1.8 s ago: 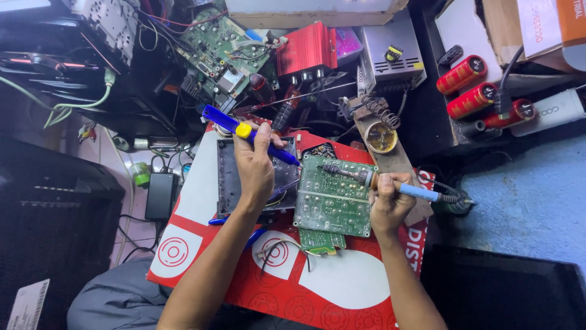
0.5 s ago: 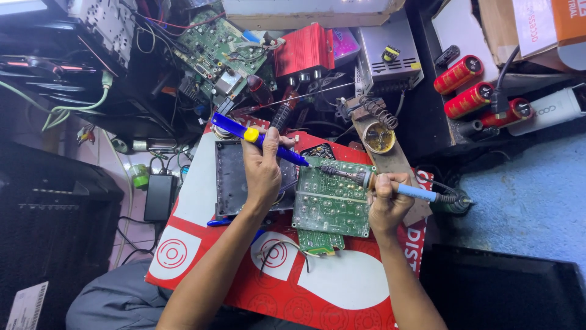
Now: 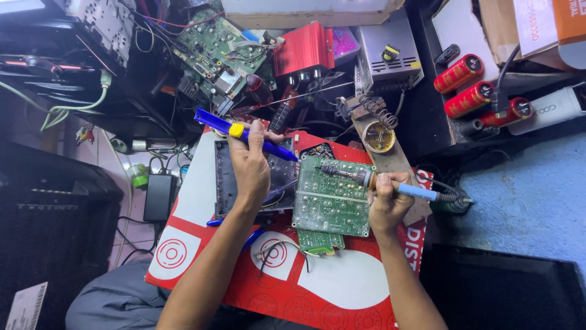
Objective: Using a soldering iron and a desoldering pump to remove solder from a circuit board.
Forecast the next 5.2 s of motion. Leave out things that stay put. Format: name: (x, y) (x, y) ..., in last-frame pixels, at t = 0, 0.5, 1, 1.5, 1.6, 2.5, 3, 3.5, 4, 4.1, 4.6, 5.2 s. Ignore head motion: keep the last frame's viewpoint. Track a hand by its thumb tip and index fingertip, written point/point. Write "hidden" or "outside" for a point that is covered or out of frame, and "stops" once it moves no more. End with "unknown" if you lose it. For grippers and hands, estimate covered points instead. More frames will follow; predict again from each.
right hand: (384, 174)/(379, 181) (386, 173)/(380, 181) (387, 173)/(379, 182) (386, 173)/(378, 183) (387, 173)/(378, 184) (393, 169)/(380, 179) (397, 168)/(383, 178) (395, 166)/(382, 178) (390, 166)/(381, 178) (389, 167)/(380, 178) (387, 171)/(381, 178) (385, 172)/(383, 179)

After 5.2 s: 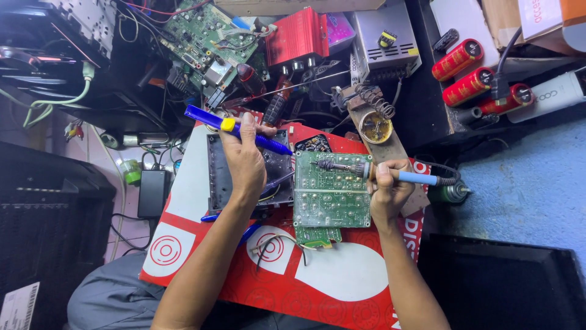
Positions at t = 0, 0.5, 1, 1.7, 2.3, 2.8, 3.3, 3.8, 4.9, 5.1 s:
soldering iron with light blue handle: (379, 171) (379, 172) (378, 172) (364, 206) (363, 210) (362, 210) (361, 211) stops
left hand: (244, 118)/(245, 122) (246, 117)/(247, 122) (244, 117)/(246, 121) (245, 117)/(246, 122) (244, 118)/(246, 123) (248, 120)/(249, 122) (263, 124)/(259, 120) (259, 122)/(257, 120) stops
right hand: (382, 163)/(380, 171) (382, 164)/(379, 170) (379, 164)/(377, 169) (360, 203)/(366, 202) (362, 207)/(365, 207) (360, 209)/(363, 208) (357, 209)/(361, 208) (358, 210)/(362, 209) (352, 212)/(356, 210) (352, 211)/(356, 210)

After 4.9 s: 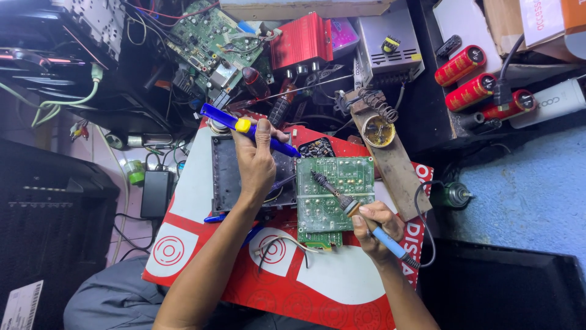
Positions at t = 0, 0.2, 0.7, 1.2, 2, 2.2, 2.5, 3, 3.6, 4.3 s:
right hand: (355, 214)/(359, 212) (356, 214)/(360, 212) (351, 215)/(358, 213) (346, 219)/(353, 217) stops

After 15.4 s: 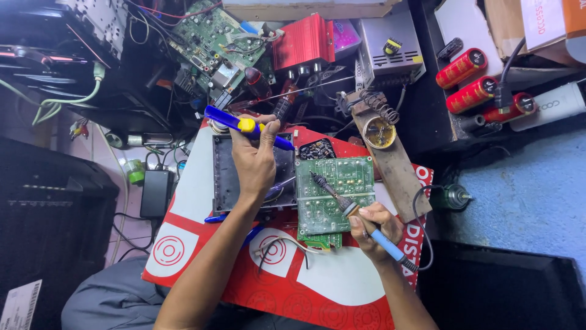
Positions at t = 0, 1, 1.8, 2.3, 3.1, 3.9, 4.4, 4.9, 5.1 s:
left hand: (272, 122)/(259, 119) (276, 121)/(260, 120) (270, 119)/(257, 120) (268, 117)/(257, 118) (264, 115)/(254, 117) stops

